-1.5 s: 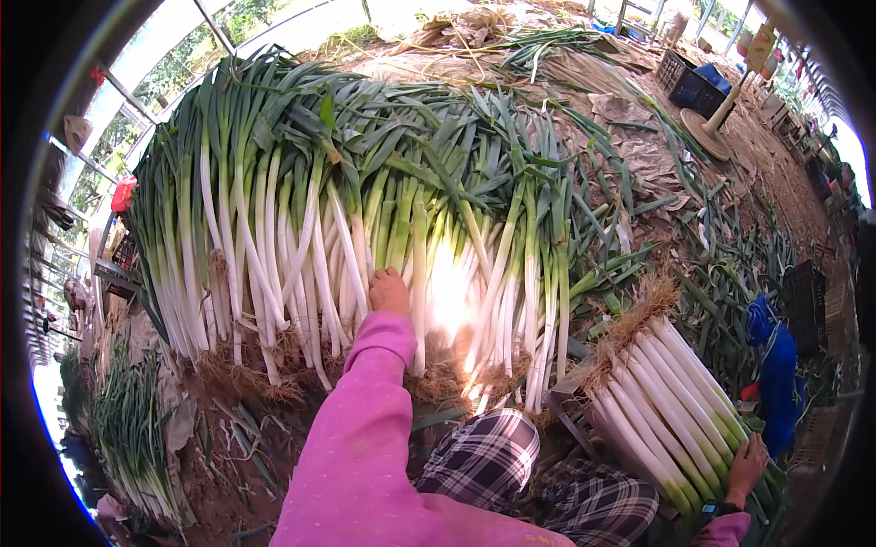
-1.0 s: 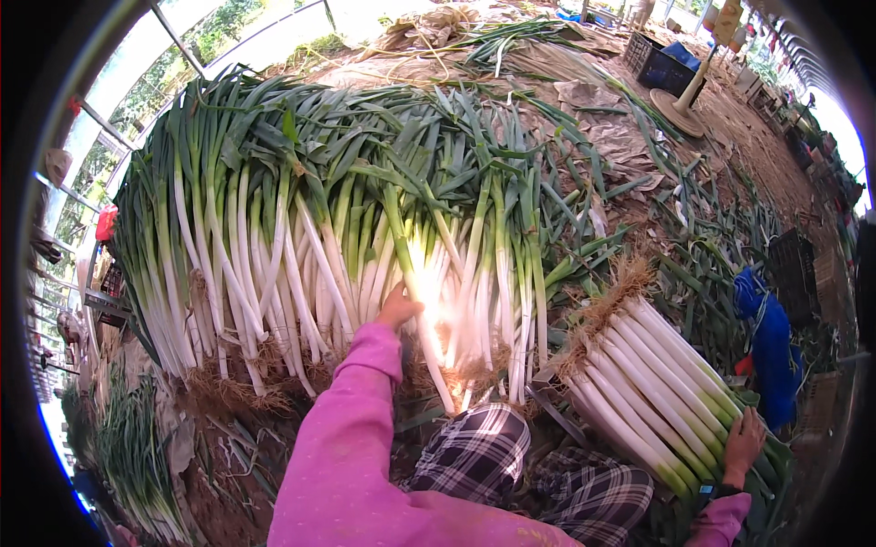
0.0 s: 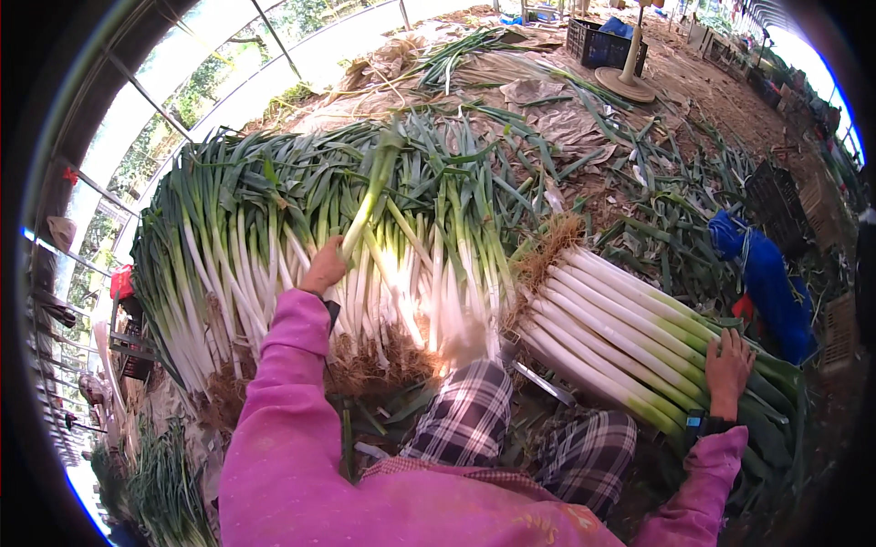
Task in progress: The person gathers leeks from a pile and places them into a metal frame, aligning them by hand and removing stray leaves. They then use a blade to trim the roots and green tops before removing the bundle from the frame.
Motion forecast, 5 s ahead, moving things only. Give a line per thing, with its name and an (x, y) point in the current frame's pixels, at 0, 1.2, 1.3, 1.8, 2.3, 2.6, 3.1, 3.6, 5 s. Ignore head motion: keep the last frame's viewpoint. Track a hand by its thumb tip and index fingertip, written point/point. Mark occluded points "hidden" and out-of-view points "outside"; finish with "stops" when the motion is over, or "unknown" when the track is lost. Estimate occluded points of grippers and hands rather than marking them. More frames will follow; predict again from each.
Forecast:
long leek with roots: (359, 226) (441, 296) (440, 318) (356, 171) (757, 49) (745, 228) (693, 318) (690, 308) (702, 311)
left hand: (347, 256)/(341, 236) (422, 378)/(423, 364) (412, 387)/(416, 380) (353, 160)/(352, 161) (740, 16)/(725, 4) (734, 222)/(742, 218) (677, 316)/(693, 303) (678, 309)/(682, 293) (683, 305)/(697, 292)
right hand: (717, 339)/(728, 329) (730, 354)/(739, 339) (728, 351)/(737, 337) (722, 343)/(734, 332) (705, 336)/(719, 327) (706, 346)/(720, 341) stops

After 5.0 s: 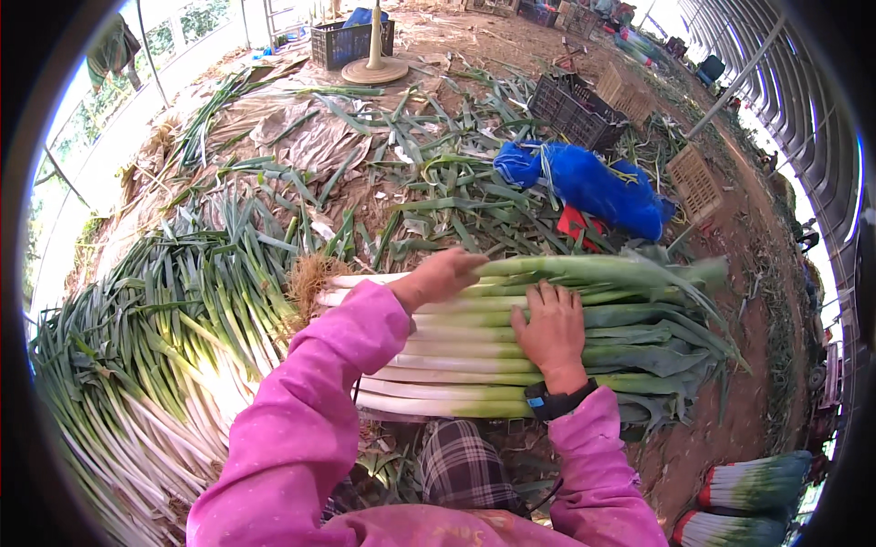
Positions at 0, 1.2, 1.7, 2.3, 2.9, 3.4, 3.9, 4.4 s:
long leek with roots: (500, 268) (502, 255) (508, 276) (498, 280) (499, 279) (505, 279) (504, 279) (474, 280)
left hand: (473, 275)/(485, 253) (480, 265)/(481, 251) (481, 278)/(488, 273) (482, 286)/(484, 273) (480, 285)/(479, 269) (483, 287)/(482, 273) (485, 285)/(483, 272) (400, 305)/(390, 276)
right hand: (519, 307)/(533, 285) (552, 248)/(553, 245) (565, 286)/(567, 284) (540, 261)/(551, 249) (645, 270)/(660, 276) (666, 268)/(664, 276) (682, 228)/(684, 220) (535, 316)/(549, 277)

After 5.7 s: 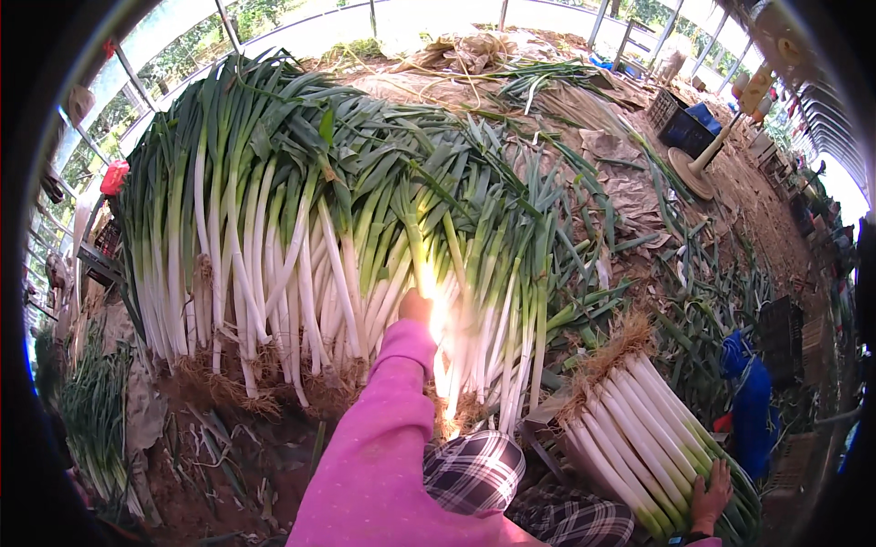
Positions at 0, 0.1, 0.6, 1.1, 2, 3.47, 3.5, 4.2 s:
thick pale leek: (422, 267) (436, 274) (698, 339) (706, 444) (695, 434) hidden hidden hidden
slender leek with long leaves: hidden hidden hidden hidden hidden (466, 307) (465, 307) (493, 307)
left hand: (425, 292)/(416, 291) (451, 294)/(448, 293) (718, 336)/(707, 325) (700, 432)/(712, 432) (646, 377)/(656, 363) (480, 353)/(450, 330) (482, 354)/(449, 331) (491, 313)/(485, 309)
right hand: (700, 480)/(719, 459) (700, 479)/(720, 459) (691, 465)/(714, 448) (689, 476)/(710, 463) (706, 454)/(712, 440) (609, 540)/(619, 522) (607, 543)/(618, 523) (623, 536)/(630, 516)

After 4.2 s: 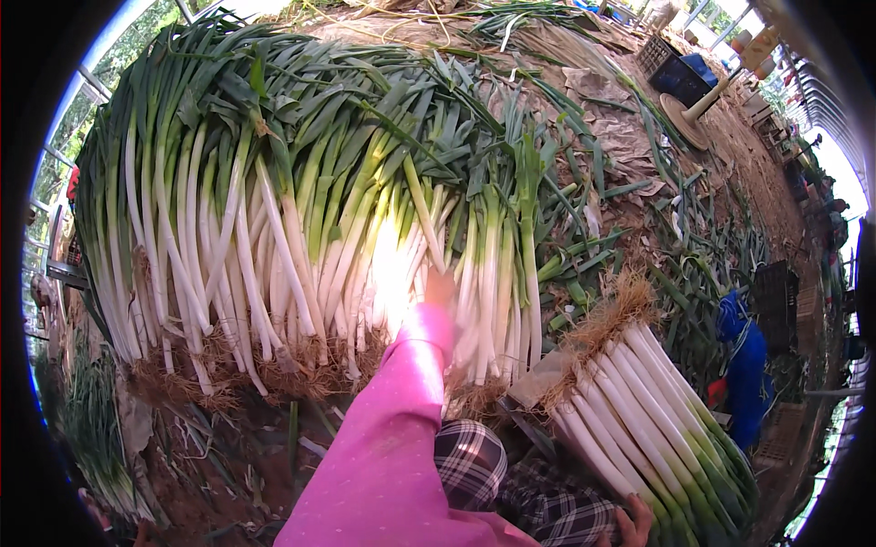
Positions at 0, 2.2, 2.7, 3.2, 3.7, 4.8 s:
slender leek with long leaves: (454, 260) hidden outside (401, 254) (429, 278) (429, 278)
right hand: (613, 527)/(621, 507) (628, 524)/(641, 512) (633, 371)/(654, 343) (609, 372)/(633, 343) (610, 377)/(631, 349) (688, 458)/(705, 441)

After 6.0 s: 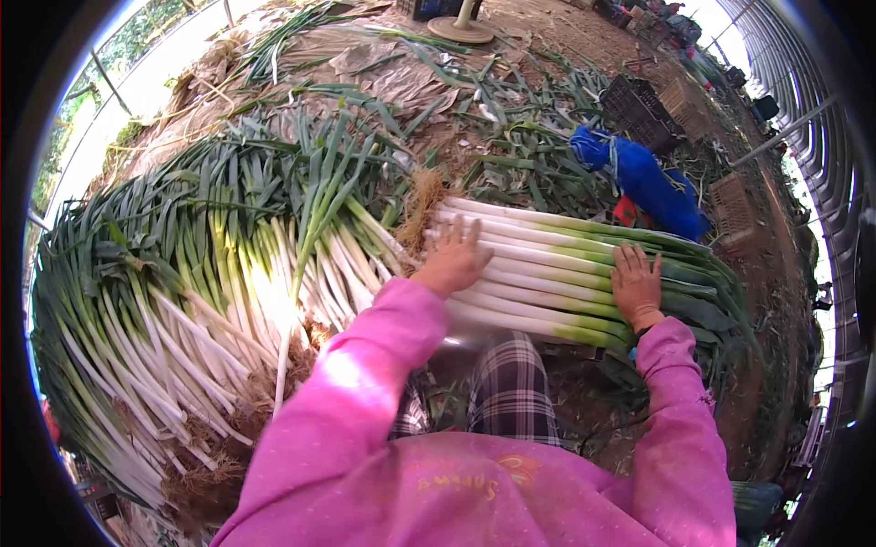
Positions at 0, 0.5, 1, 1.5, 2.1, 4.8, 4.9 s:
leek with dark green leaves: (547, 315) (547, 315) (576, 302) (588, 303) (584, 423) (535, 504) (535, 504)
leek with dark green leaves: (547, 330) (547, 330) (572, 315) (580, 314) (565, 426) (410, 475) (410, 475)
pair of thin leeks: hidden hidden hidden hidden hidden (94, 250) (55, 288)
left hand: (486, 255)/(477, 224) (482, 255)/(467, 220) (575, 301)/(583, 290) (583, 297)/(595, 280) (575, 434)/(600, 410) unknown
right hand: (615, 268)/(618, 245) (611, 265)/(616, 244) (629, 344)/(632, 327) (603, 352)/(612, 331) (601, 353)/(616, 324) (467, 305)/(465, 256) (393, 330)/(392, 283)

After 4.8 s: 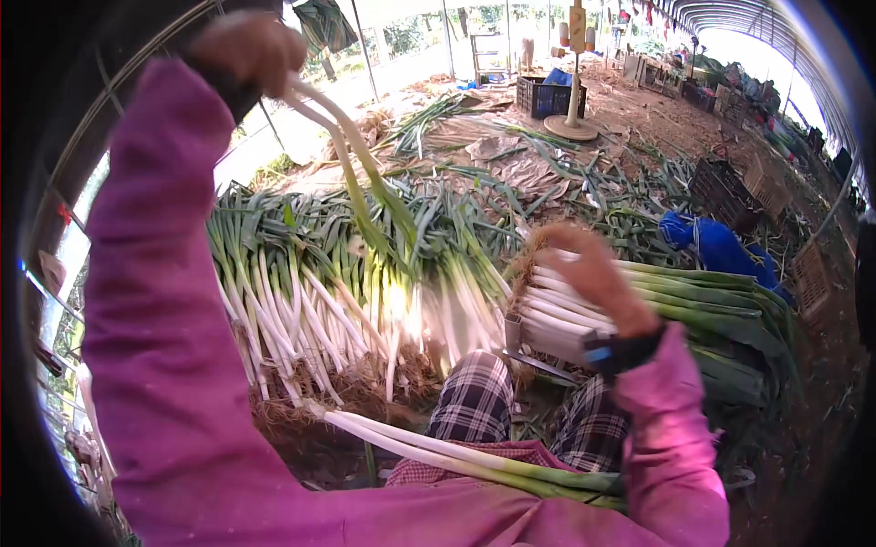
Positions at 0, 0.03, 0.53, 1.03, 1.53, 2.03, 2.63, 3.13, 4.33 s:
leek with dark green leaves: (479, 458) (479, 458) (479, 458) (479, 458) (479, 458) (479, 458) (479, 458) (524, 457) (637, 334)
pair of thin leeks: (363, 171) (353, 162) (622, 27) (677, 320) (648, 332) (643, 331) (629, 323) stops
left hand: (278, 84)/(280, 83) (256, 51)/(269, 44) unknown
right hand: (546, 252)/(547, 233) (506, 265)/(508, 249) (706, 162)/(657, 127) (771, 335)/(769, 337) (727, 329)/(720, 342) (703, 356)/(712, 357) (694, 355)/(699, 330) (615, 489)/(625, 441) (737, 369)/(746, 326)

